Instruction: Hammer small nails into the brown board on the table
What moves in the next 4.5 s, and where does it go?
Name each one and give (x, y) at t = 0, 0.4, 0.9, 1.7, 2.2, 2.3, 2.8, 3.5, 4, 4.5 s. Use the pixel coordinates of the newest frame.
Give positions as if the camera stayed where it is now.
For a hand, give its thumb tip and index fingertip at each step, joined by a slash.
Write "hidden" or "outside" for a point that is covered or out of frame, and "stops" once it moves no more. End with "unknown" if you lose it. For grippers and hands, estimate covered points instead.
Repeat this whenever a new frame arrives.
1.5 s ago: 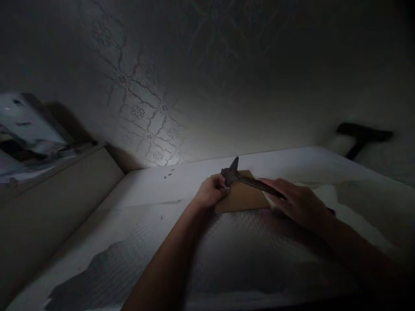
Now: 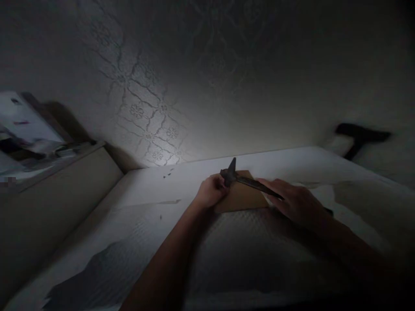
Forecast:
dark metal hammer: (258, 185) (259, 185) (258, 185) (258, 184) (259, 184) (257, 187) (247, 188) (248, 186) (249, 187) (257, 184)
left hand: (227, 192)/(225, 188) (227, 192)/(226, 187) (227, 192)/(226, 187) (226, 196)/(225, 187) (221, 198)/(224, 187) (220, 198)/(223, 188) (222, 194)/(225, 183) stops
right hand: (268, 195)/(257, 180) (268, 195)/(257, 180) (268, 195)/(257, 180) (269, 194)/(258, 179) (269, 195)/(257, 179) (268, 195)/(256, 180) (257, 196)/(247, 182) (259, 195)/(248, 181) (259, 194)/(249, 181) (266, 193)/(256, 179)

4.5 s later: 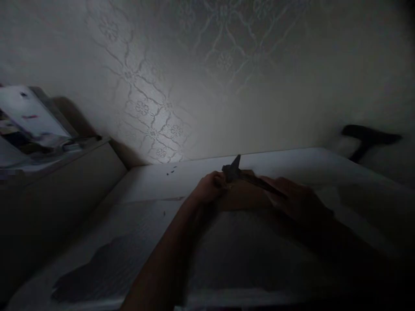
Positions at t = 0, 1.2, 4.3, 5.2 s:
dark metal hammer: (261, 183) (263, 181) (324, 197) (302, 188)
left hand: (224, 192)/(225, 182) (213, 185)/(217, 176) (164, 186)/(165, 176) (163, 182)/(165, 184)
right hand: (269, 193)/(259, 179) (272, 190)/(263, 175) (260, 168)/(252, 160) (252, 179)/(244, 178)

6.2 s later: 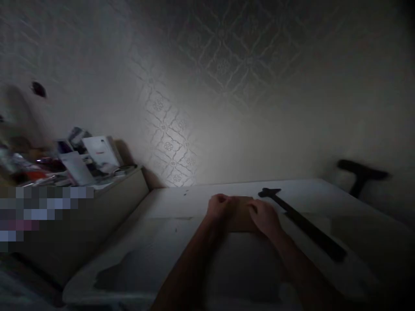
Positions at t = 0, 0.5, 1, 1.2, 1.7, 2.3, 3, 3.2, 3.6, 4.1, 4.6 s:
dark metal hammer: (296, 217) (296, 217) (296, 217) (296, 217) (296, 217) (296, 217) (295, 214) (295, 213) (294, 211) (276, 201) (267, 206)
left hand: (229, 201)/(230, 203) (235, 209)/(234, 212) (235, 212)/(235, 211) (236, 212)/(235, 210) (236, 212)/(235, 211) (235, 212)/(235, 211) (236, 213)/(236, 211) (236, 213)/(235, 211) (236, 213)/(235, 212) (237, 209)/(236, 210) (234, 216)/(233, 206)
right hand: (252, 206)/(245, 206) (250, 206)/(244, 206) (250, 206)/(245, 205) (251, 206)/(245, 205) (251, 207)/(245, 206) (251, 208)/(245, 207) (286, 204)/(290, 193) (287, 208)/(292, 198) (287, 211)/(290, 209) (277, 205)/(275, 196) (271, 211)/(262, 200)

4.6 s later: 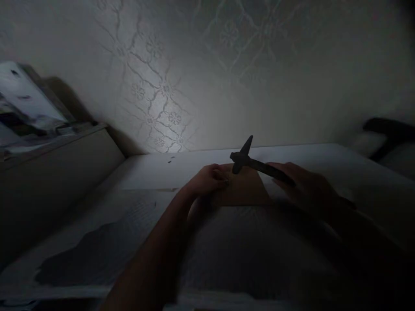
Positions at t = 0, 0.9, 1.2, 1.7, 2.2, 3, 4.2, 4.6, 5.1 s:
dark metal hammer: (277, 175) (266, 178) (270, 176) stops
right hand: (278, 180)/(267, 166) (269, 185)/(258, 171) (271, 184)/(260, 169) stops

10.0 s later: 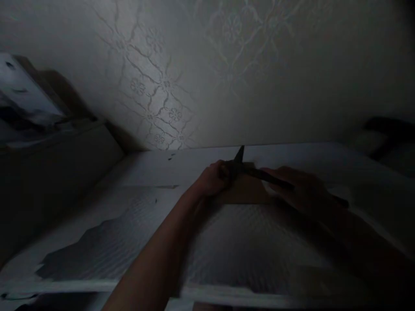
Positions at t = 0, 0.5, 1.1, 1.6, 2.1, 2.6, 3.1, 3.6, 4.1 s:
dark metal hammer: (270, 178) (266, 174) (266, 176) (258, 173) (254, 176) (266, 172) (289, 170) (282, 168) (284, 170)
left hand: (228, 183)/(229, 169) (229, 183)/(229, 169) (226, 185)/(229, 170) (218, 185)/(222, 169) (221, 184)/(221, 170) (221, 184)/(219, 169) (221, 170)/(216, 162) (169, 158)/(167, 153) (172, 156)/(172, 156)
right hand: (272, 183)/(261, 169) (269, 180)/(258, 165) (268, 183)/(256, 167) (262, 180)/(250, 165) (257, 182)/(246, 169) (267, 177)/(258, 163) (285, 170)/(282, 158) (283, 171)/(276, 163) (282, 171)/(277, 161)

